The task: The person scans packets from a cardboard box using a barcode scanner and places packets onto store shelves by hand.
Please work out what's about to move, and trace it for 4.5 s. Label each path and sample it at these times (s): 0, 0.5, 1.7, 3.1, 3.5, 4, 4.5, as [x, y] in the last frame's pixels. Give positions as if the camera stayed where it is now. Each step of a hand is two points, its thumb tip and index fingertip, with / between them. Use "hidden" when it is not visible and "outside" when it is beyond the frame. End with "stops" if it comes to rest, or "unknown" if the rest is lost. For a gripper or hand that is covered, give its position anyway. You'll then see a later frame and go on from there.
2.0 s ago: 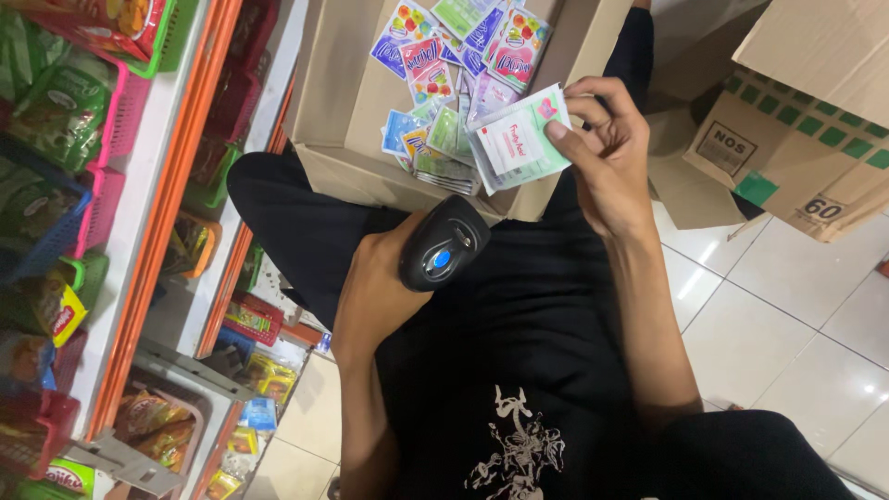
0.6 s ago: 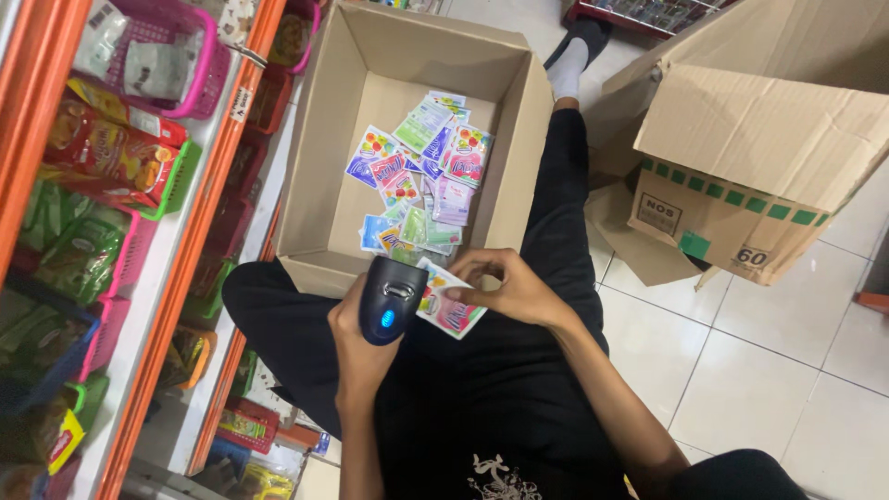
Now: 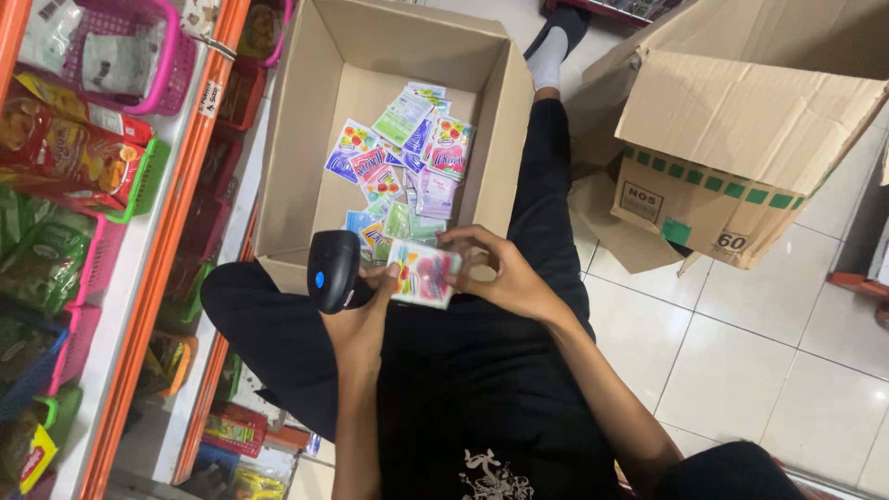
black barcode scanner: [335, 269] [353, 273] [206, 311] outside outside outside [365, 246]
pink Nutrijell packet: [422, 274] [438, 287] [364, 243] hidden hidden hidden hidden
left hand: [394, 268]/[379, 270] [406, 285]/[396, 275] [306, 294]/[288, 290] outside outside outside [342, 247]/[345, 226]
right hand: [447, 283]/[440, 242] [436, 293]/[432, 272] [404, 223]/[391, 209] unknown

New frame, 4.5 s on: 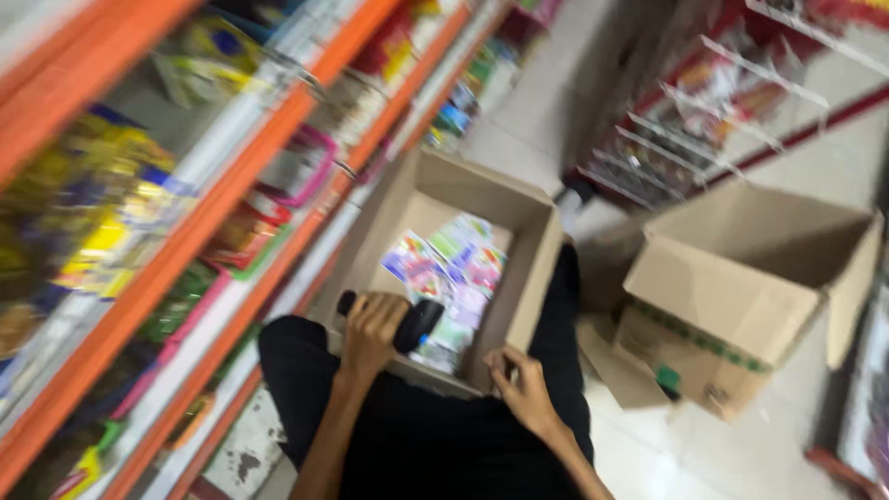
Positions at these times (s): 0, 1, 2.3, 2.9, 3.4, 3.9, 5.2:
black barcode scanner: [414, 324] [407, 287] [416, 288] [447, 314] [452, 312] [450, 310] [389, 272]
pink Nutrijell packet: [482, 265] [485, 269] [490, 292] [503, 278] [504, 280] [505, 280] [445, 290]
left hand: [393, 322]/[403, 304] [398, 292]/[395, 286] [412, 295]/[405, 285] [436, 330]/[444, 300] [444, 329]/[446, 303] [447, 324]/[446, 304] [427, 299]/[415, 283]
right hand: [492, 367]/[488, 361] [462, 308]/[468, 293] [497, 294]/[508, 282] [519, 281]/[527, 267] [522, 283]/[527, 271] [521, 281]/[525, 270] [467, 290]/[469, 266]

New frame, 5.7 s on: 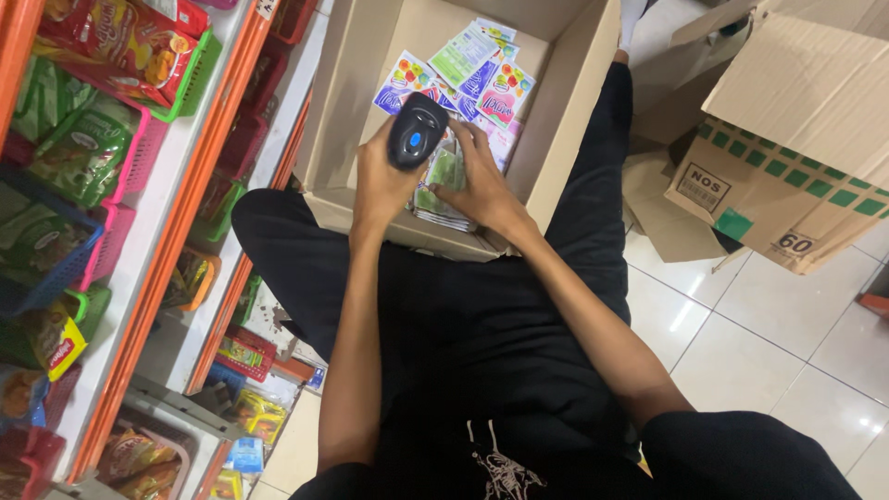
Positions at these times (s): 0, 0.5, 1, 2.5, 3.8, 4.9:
black barcode scanner: [415, 131] [416, 131] [410, 130] outside hidden outside
pink Nutrijell packet: [447, 161] [448, 156] [445, 144] [57, 324] hidden hidden
left hand: [426, 154]/[415, 122] [426, 149]/[416, 123] [423, 144]/[413, 118] outside unknown
right hand: [435, 188]/[451, 118] [453, 146]/[459, 139] [445, 159]/[450, 156] [16, 348]/outside unknown

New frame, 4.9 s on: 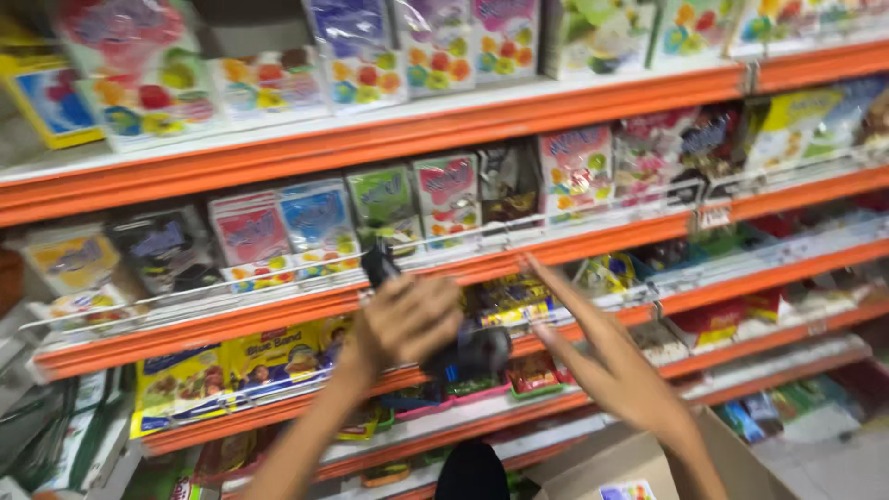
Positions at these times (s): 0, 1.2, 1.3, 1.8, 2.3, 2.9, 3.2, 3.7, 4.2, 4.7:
black barcode scanner: [465, 354] outside outside outside outside outside outside outside outside outside
left hand: [455, 316]/[453, 313] outside outside outside outside outside outside outside outside outside
right hand: [543, 336]/[543, 271] outside outside outside outside outside outside outside outside outside

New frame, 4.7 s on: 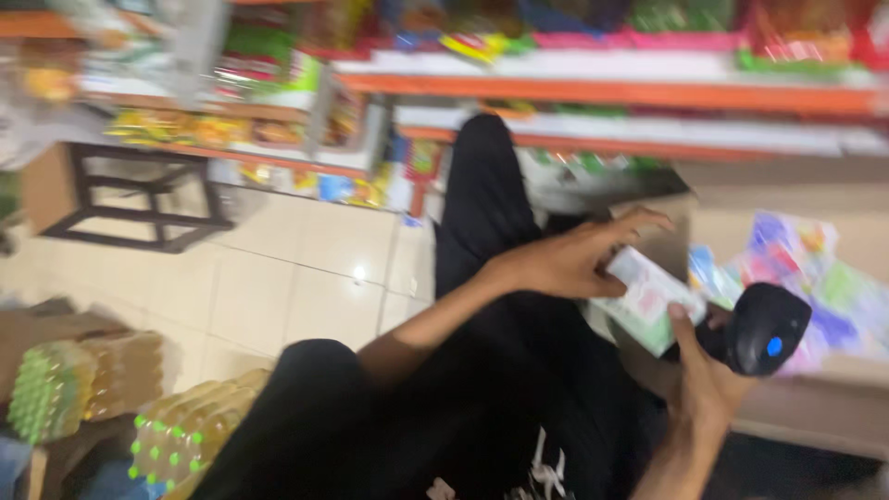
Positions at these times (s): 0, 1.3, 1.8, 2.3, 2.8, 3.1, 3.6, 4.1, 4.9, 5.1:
black barcode scanner: [764, 329] [711, 200] [748, 66] outside outside outside outside outside [696, 344] [674, 444]
pink Nutrijell packet: [647, 299] [611, 187] [527, 89] outside hidden outside outside outside hidden hidden
left hand: [625, 292]/[674, 225] [553, 237]/[555, 147] [472, 140]/outside outside unknown
right hand: [679, 313]/[714, 314] [625, 201]/[660, 185] [568, 117]/[626, 104] outside outside outside outside outside [660, 341]/[670, 345] [645, 422]/[651, 425]

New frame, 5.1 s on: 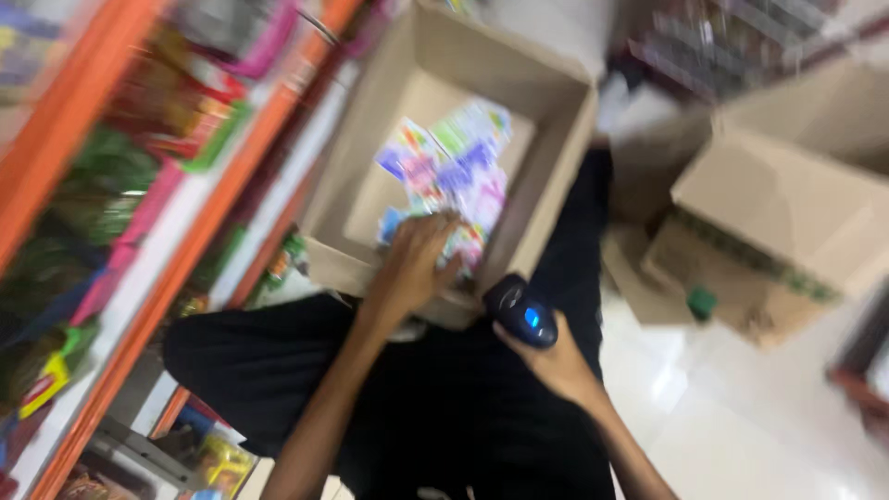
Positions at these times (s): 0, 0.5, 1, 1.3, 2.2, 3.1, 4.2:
black barcode scanner: [521, 311] [513, 294] [515, 299] [540, 276] [549, 208] [537, 202] [525, 194]
purple Nutrijell packet: hidden hidden [468, 191] [478, 222] [466, 225] [472, 199] [457, 208]
left hand: [457, 258]/[461, 230] [491, 229]/[507, 173] [458, 196]/[483, 163] [462, 210]/[459, 179] [446, 224]/[457, 212] [456, 218]/[444, 174] [454, 229]/[436, 173]
right hand: [495, 328]/[502, 320] [517, 307]/[519, 274] [513, 311]/[518, 297] [532, 298]/[538, 281] [523, 229]/[525, 213] [490, 216]/[507, 214] [492, 206]/[517, 202]

